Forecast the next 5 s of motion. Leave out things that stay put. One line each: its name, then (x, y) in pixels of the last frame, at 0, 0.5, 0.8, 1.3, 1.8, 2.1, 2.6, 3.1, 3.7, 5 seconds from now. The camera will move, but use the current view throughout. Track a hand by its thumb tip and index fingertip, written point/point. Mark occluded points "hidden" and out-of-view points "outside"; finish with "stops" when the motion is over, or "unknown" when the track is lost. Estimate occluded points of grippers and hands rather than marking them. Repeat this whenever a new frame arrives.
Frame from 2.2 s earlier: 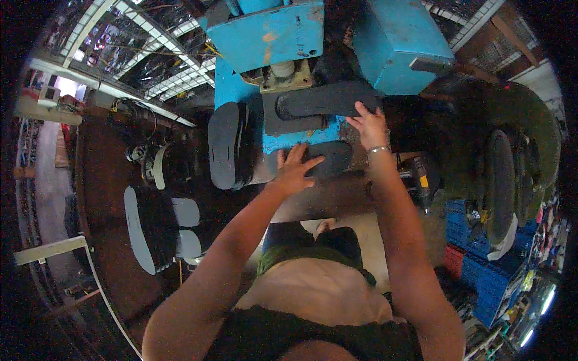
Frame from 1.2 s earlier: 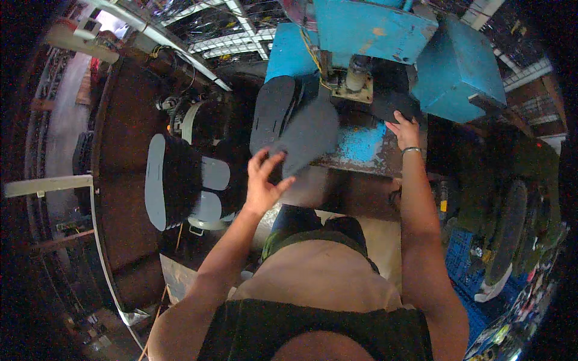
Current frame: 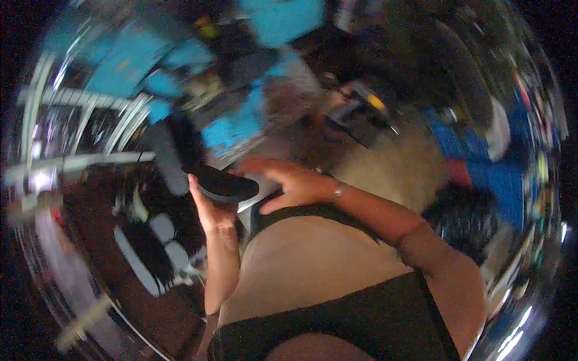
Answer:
dark gray sandal sole: (240, 72) (240, 72) (240, 72) (240, 72) (240, 72) (237, 82) (247, 137) (249, 139) (233, 149) (166, 156)
dark gray sandal sole: (221, 183) (436, 151) (411, 142) (413, 143) (438, 147) (395, 101) (235, 64) (233, 78) (239, 76) (233, 74)
dark gray sandal sole: (135, 261) (135, 261) (135, 261) (135, 261) (135, 261) (135, 261) (135, 261) (135, 261) (135, 261) (223, 183)
left hand: (184, 178)/(206, 165) (240, 144)/(249, 145) (256, 142)/(264, 143) (245, 154)/(254, 155) (253, 137)/(242, 124) (263, 90)/(257, 64) (267, 154)/(264, 123) (253, 166)/(247, 138) (234, 179)/(217, 159) (169, 177)/(188, 166)
right hand: (266, 200)/(249, 164) (443, 155)/(445, 155) (421, 145)/(424, 147) (424, 146)/(429, 150) (443, 147)/(453, 150) (422, 125)/(429, 110) (262, 52)/(268, 45) (257, 62)/(264, 58) (258, 62)/(266, 56) (254, 201)/(232, 171)

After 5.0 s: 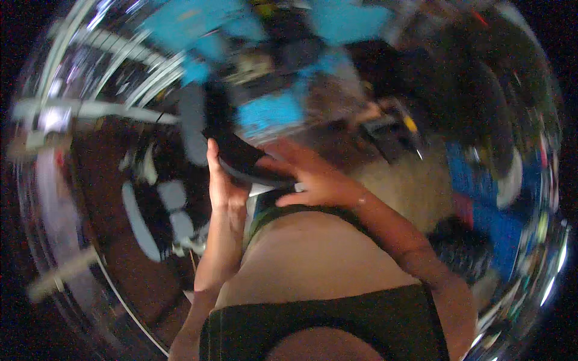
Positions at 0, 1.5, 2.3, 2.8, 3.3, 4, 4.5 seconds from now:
dark gray sandal sole: (282, 60) (282, 60) (282, 67) (292, 121) (289, 124) (194, 116) (195, 119)
dark gray sandal sole: (248, 162) (432, 173) (395, 96) (285, 62) (286, 66) (299, 61) (300, 61)
dark gray sandal sole: (138, 222) (138, 222) (138, 222) (138, 222) (138, 222) (138, 222) (143, 202)
left hand: (201, 143)/(221, 137) (268, 136)/(275, 134) (303, 77)/(305, 50) (290, 150)/(293, 119) (278, 151)/(282, 125) (213, 139)/(186, 130) (140, 215)/(110, 211)
right hand: (283, 189)/(271, 154) (441, 179)/(439, 182) (422, 127)/(436, 113) (312, 53)/(317, 51) (310, 59)/(314, 57) (313, 60)/(314, 55) (323, 54)/(334, 51)

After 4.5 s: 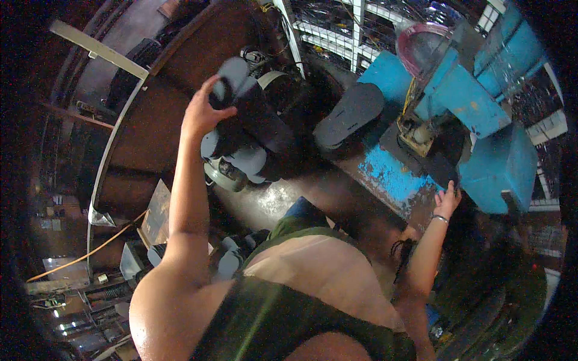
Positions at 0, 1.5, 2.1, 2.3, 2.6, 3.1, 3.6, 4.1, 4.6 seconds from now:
dark gray sandal sole: (433, 164) (438, 167) (438, 167) (429, 164) (414, 183) (381, 189) (374, 143) (353, 113) (353, 113)
dark gray sandal sole: (248, 106) (407, 321) (411, 333) (438, 305) (465, 206) (425, 155) (429, 162) (432, 160) (437, 159)
dark gray sandal sole: hidden (227, 111) (227, 111) (227, 111) (227, 111) (227, 111) (227, 111) (227, 111) (284, 101)
left hand: (234, 110)/(216, 75) (373, 184)/(368, 180) (408, 197)/(422, 179) (423, 181)/(443, 171) (405, 211)/(431, 202) (354, 202)/(380, 186) (336, 172)/(341, 143) (298, 125)/(293, 97) (272, 111)/(261, 78)
right hand: (449, 180)/(454, 185) (406, 332)/(404, 334) (412, 341)/(411, 346) (433, 324)/(438, 327) (470, 234)/(475, 234) (445, 165)/(448, 168) (445, 165)/(449, 169) (446, 166)/(443, 165) (396, 210)/(406, 199)

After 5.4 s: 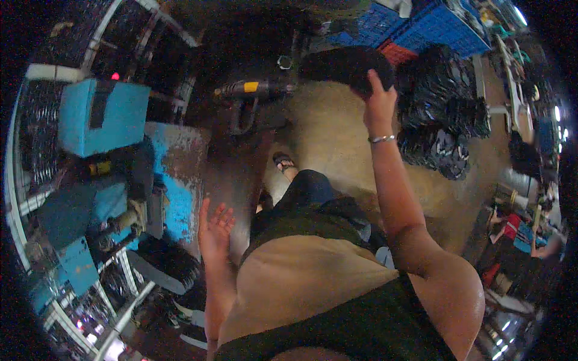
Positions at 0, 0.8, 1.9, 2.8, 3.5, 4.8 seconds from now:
dark gray sandal sole: (143, 171) (143, 171) (149, 182) (192, 221) (153, 274) (153, 274)
dark gray sandal sole: (348, 69) (327, 80) (195, 115) (151, 179) (152, 163) (144, 174)
dark gray sandal sole: (195, 342) (195, 342) (195, 342) (195, 342) (195, 342) (315, 79)
left hand: (202, 211)/(207, 201) (204, 243)/(207, 236) (163, 172)/(142, 158) (217, 236)/(194, 227) (189, 320)/(177, 334) (180, 239)/(184, 230)
right hand: (366, 71)/(369, 64) (342, 77)/(344, 75) (238, 98)/(231, 76) (153, 156)/(159, 150) (153, 144)/(161, 142) (335, 78)/(341, 73)

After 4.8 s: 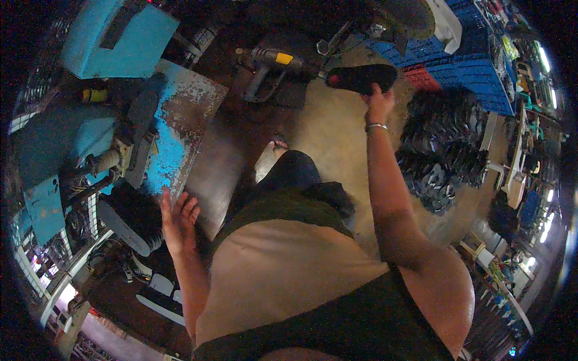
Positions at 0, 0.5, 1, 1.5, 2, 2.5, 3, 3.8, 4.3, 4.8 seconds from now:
dark gray sandal sole: (143, 110) (143, 110) (143, 110) (141, 124) (182, 165) (170, 183) (117, 229) (119, 235) stops
dark gray sandal sole: (361, 79) (363, 77) (365, 76) (164, 88) (138, 123) (146, 118) (145, 111) (136, 119) stops
dark gray sandal sole: (162, 310) (162, 310) (162, 310) (162, 310) (162, 310) (162, 310) (162, 310) (157, 281) (370, 76) (357, 79)
left hand: (164, 200)/(169, 189) (164, 204)/(169, 195) (175, 175)/(166, 167) (160, 118)/(143, 94) (200, 188)/(177, 165) (189, 204)/(168, 186) (140, 230)/(126, 241) (140, 300)/(141, 278) (148, 219)/(158, 203) (154, 212)/(162, 199)
right hand: (373, 83)/(380, 81) (377, 82)/(382, 80) (378, 80)/(384, 76) (276, 43)/(283, 31) (154, 107)/(145, 95) (162, 92)/(165, 87) (158, 93)/(163, 84) (200, 224)/(157, 197) (388, 79)/(391, 76) (371, 81)/(377, 81)

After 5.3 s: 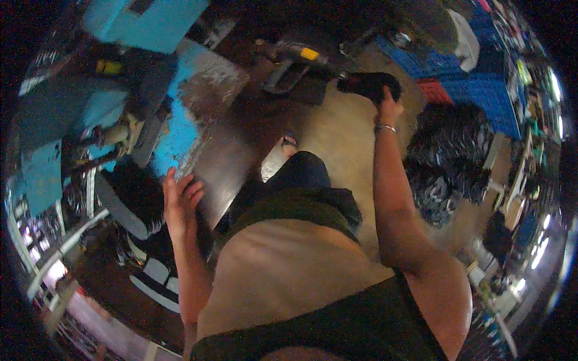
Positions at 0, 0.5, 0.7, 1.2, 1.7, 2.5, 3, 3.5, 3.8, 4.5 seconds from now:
dark gray sandal sole: (152, 90) (160, 101) (163, 108) (198, 152) (178, 178) (123, 213) stops
dark gray sandal sole: (369, 87) (347, 41) (207, 42) (163, 98) (168, 95) (165, 80) (163, 83) (160, 86) stops
dark gray sandal sole: (154, 294) (154, 294) (154, 294) (154, 294) (154, 294) (156, 304) (161, 297) (147, 204) (253, 120) (377, 86)
left hand: (170, 178)/(175, 168) (186, 88)/(165, 66) (191, 101)/(177, 72) (214, 179)/(192, 154) (197, 214)/(170, 200) (160, 289)/(144, 292) (148, 307)/(154, 297) (154, 239)/(142, 235) (201, 204)/(187, 193) (204, 164)/(198, 154)
right hand: (384, 87)/(388, 89) (376, 68)/(382, 44) (256, 52)/(266, 19) (166, 77)/(174, 70) (172, 79)/(177, 70) (173, 65)/(169, 63) (173, 166)/(156, 145) (160, 158)/(169, 149) (292, 111)/(292, 89) (385, 89)/(391, 89)

